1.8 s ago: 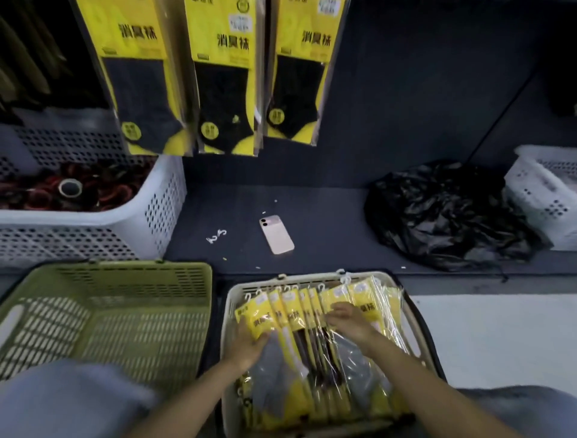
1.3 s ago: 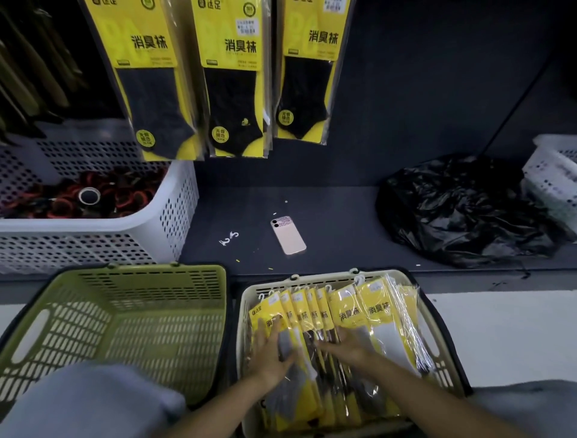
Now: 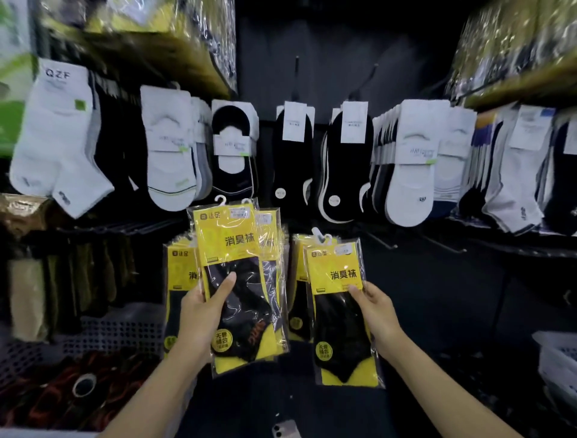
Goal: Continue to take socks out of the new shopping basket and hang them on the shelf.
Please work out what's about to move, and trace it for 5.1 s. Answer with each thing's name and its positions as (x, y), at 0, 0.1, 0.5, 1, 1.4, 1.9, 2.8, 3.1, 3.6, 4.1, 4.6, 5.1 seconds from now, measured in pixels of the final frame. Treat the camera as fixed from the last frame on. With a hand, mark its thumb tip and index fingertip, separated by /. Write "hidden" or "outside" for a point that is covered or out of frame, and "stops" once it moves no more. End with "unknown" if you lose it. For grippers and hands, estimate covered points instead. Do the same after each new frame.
yellow pack of plain black socks: (343, 314) (332, 308) (303, 291) (303, 291) (303, 291) hidden hidden hidden hidden hidden hidden hidden
yellow pack of plain black socks: (272, 280) (272, 277) (283, 282) (321, 320) (332, 317) (317, 297) (303, 289) hidden hidden hidden hidden hidden
yellow pack of black socks with orange lettering: (235, 289) (234, 285) (249, 294) (277, 318) (248, 291) (255, 284) (342, 320) (326, 311) (316, 293) stops
left hand: (234, 273)/(228, 277) (234, 271)/(226, 275) (242, 276)/(231, 273) (277, 299)/(271, 288) (245, 272)/(229, 271) (251, 267)/(235, 267) (318, 291)/(313, 277) (305, 286)/(298, 274) (310, 351)/(294, 333) outside outside outside
right hand: (349, 286)/(342, 284) (341, 284)/(334, 282) (344, 296)/(344, 295) (327, 283)/(316, 281) (347, 277)/(339, 275) (336, 283)/(338, 288) (349, 275)/(345, 278) (331, 272)/(328, 273) (348, 341)/(350, 338) outside outside outside

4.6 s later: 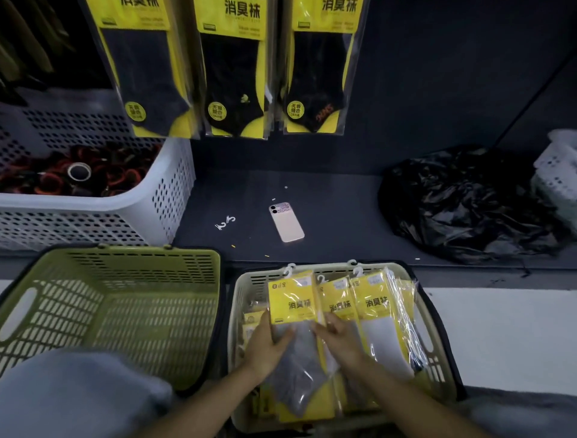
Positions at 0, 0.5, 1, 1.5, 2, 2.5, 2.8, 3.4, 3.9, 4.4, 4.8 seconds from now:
yellow pack of gray socks: (300, 345) (326, 344) (318, 244) (310, 54) outside outside outside outside hidden hidden hidden
yellow pack of white socks with green lettering: hidden hidden hidden (264, 141) (213, 38) (221, 29) (242, 45) (338, 78) (325, 58) hidden hidden
yellow pack of gray socks: hidden hidden hidden (238, 143) (144, 2) outside (181, 3) (224, 50) (220, 49) (299, 83) (337, 68)
left hand: (294, 327)/(285, 314) (314, 321)/(305, 322) (308, 226)/(302, 222) (260, 86)/(265, 96) outside outside outside outside outside outside outside
right hand: (311, 325)/(309, 325) (335, 317)/(345, 319) (334, 212)/(339, 206) (331, 102)/(329, 88) outside outside/(351, 0) outside outside outside/(344, 8) outside outside

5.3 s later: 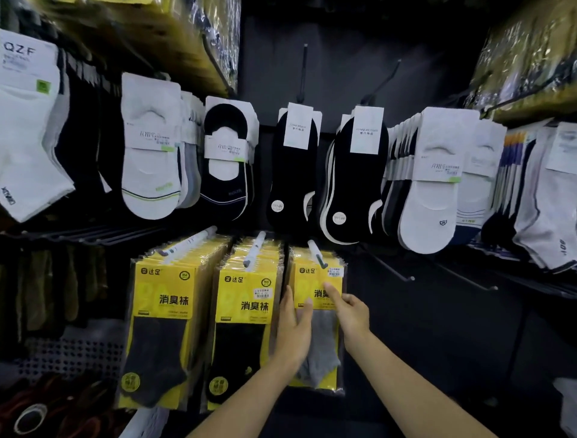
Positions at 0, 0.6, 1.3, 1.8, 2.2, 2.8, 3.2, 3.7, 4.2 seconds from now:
yellow pack of gray socks: (316, 325) (312, 307) (306, 308) (306, 308) (306, 308) (306, 308) (306, 308) hidden hidden
yellow pack of plain white socks: hidden hidden outside outside outside (356, 409) (336, 359) (313, 317) (322, 317)
yellow pack of black socks with white lettering: hidden hidden hidden hidden hidden outside (199, 366) (220, 352) (260, 413)
left hand: (310, 296)/(289, 279) (318, 331)/(295, 309) outside outside outside (211, 365)/(219, 361) (200, 300)/(180, 338) (213, 295)/(217, 310) (262, 326)/(266, 331)
right hand: (325, 282)/(331, 300) (353, 331)/(359, 324) outside outside outside (370, 350)/(367, 344) (340, 310)/(336, 308) (327, 291)/(329, 299) (310, 318)/(302, 319)

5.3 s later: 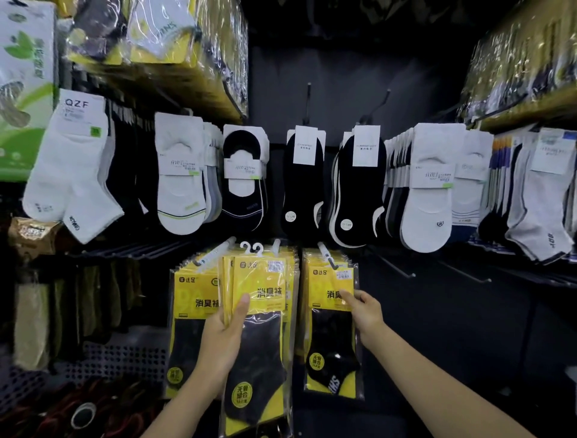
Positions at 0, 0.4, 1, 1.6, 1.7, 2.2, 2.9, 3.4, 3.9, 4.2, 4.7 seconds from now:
yellow pack of black socks with white lettering: (332, 330) (322, 314) (322, 314) hidden hidden hidden hidden hidden hidden hidden hidden
yellow pack of plain black socks: (257, 343) (274, 362) (355, 365) (334, 329) (332, 324) hidden hidden hidden hidden hidden hidden
yellow pack of white socks with red lettering: hidden (247, 315) (269, 347) (266, 337) (269, 337) (330, 367) (335, 344) (332, 320) (327, 319) stops
left hand: (247, 296)/(241, 325) (269, 311)/(264, 336) (258, 300)/(249, 338) (254, 289)/(240, 324) (258, 291)/(251, 326) (324, 321)/(331, 323) (317, 309)/(307, 295) (328, 339)/(306, 317) outside outside outside
right hand: (339, 290)/(339, 295) (345, 304)/(346, 303) (366, 304)/(359, 300) (342, 285)/(343, 292) (345, 289)/(348, 299) (345, 316)/(337, 313) (344, 298)/(340, 301) (360, 330)/(360, 332) outside outside outside

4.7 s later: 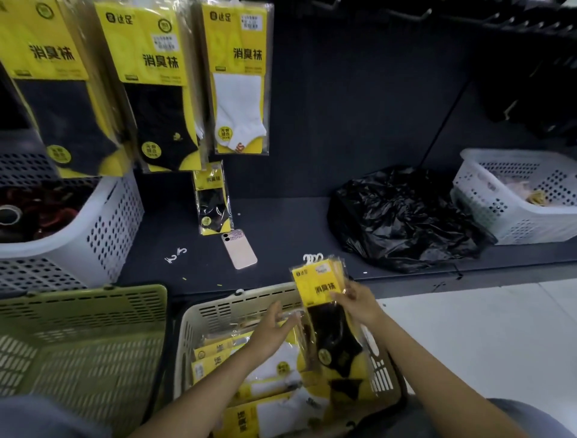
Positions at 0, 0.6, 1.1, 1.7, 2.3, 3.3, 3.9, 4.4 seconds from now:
yellow pack of black socks with red lettering: hidden (278, 164) (250, 101) (246, 74) (246, 74) hidden hidden hidden
yellow pack of black socks with gold lettering: hidden (256, 174) (169, 86) (219, 98) (254, 108) hidden hidden hidden
yellow pack of plain white socks: hidden hidden hidden hidden hidden (244, 122) (244, 105) hidden
yellow pack of black socks with gold lettering: (332, 323) (215, 188) (133, 114) (178, 124) (157, 118) (190, 136) (168, 128) (241, 136)
left hand: (298, 311)/(281, 295) (204, 150)/(202, 142) (97, 42)/(89, 40) (154, 54)/(143, 39) (130, 57)/(126, 51) (166, 70)/(162, 59) (141, 62)/(133, 53) (233, 83)/(224, 69)
right hand: (329, 295)/(331, 290) (271, 136)/(258, 137) (263, 44)/(256, 50) (256, 37)/(242, 53) (278, 42)/(267, 44) (267, 64)/(258, 68) (260, 55)/(257, 63) (244, 64)/(238, 64)

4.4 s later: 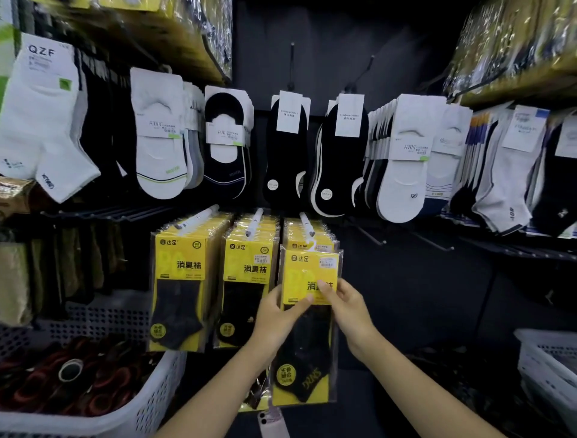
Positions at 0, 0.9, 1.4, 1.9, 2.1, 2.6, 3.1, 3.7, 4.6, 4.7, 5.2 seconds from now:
yellow pack of black socks with gold lettering: (307, 325) (309, 290) (301, 275) stops
yellow pack of black socks with gold lettering: hidden hidden outside outside outside outside (345, 406) (418, 344) (397, 285) stops
yellow pack of plain black socks: hidden hidden hidden hidden hidden hidden hidden (323, 330) (325, 326) (336, 333) (388, 319)
yellow pack of black socks with gold lettering: hidden hidden hidden hidden hidden hidden hidden (304, 289) (305, 280) (315, 283) (316, 318)
left hand: (312, 294)/(304, 282) (296, 313)/(280, 294) outside outside outside (354, 420)/(356, 415) (322, 369)/(314, 357) (318, 287)/(324, 284) (319, 279)/(324, 277) (329, 287)/(332, 283) (315, 271)/(320, 284)
right hand: (320, 281)/(314, 278) (338, 302)/(342, 295) outside outside outside (376, 392)/(365, 378) (347, 343)/(345, 335) (416, 297)/(406, 291) (393, 282)/(387, 282) (378, 279)/(368, 280) (412, 265)/(409, 258)

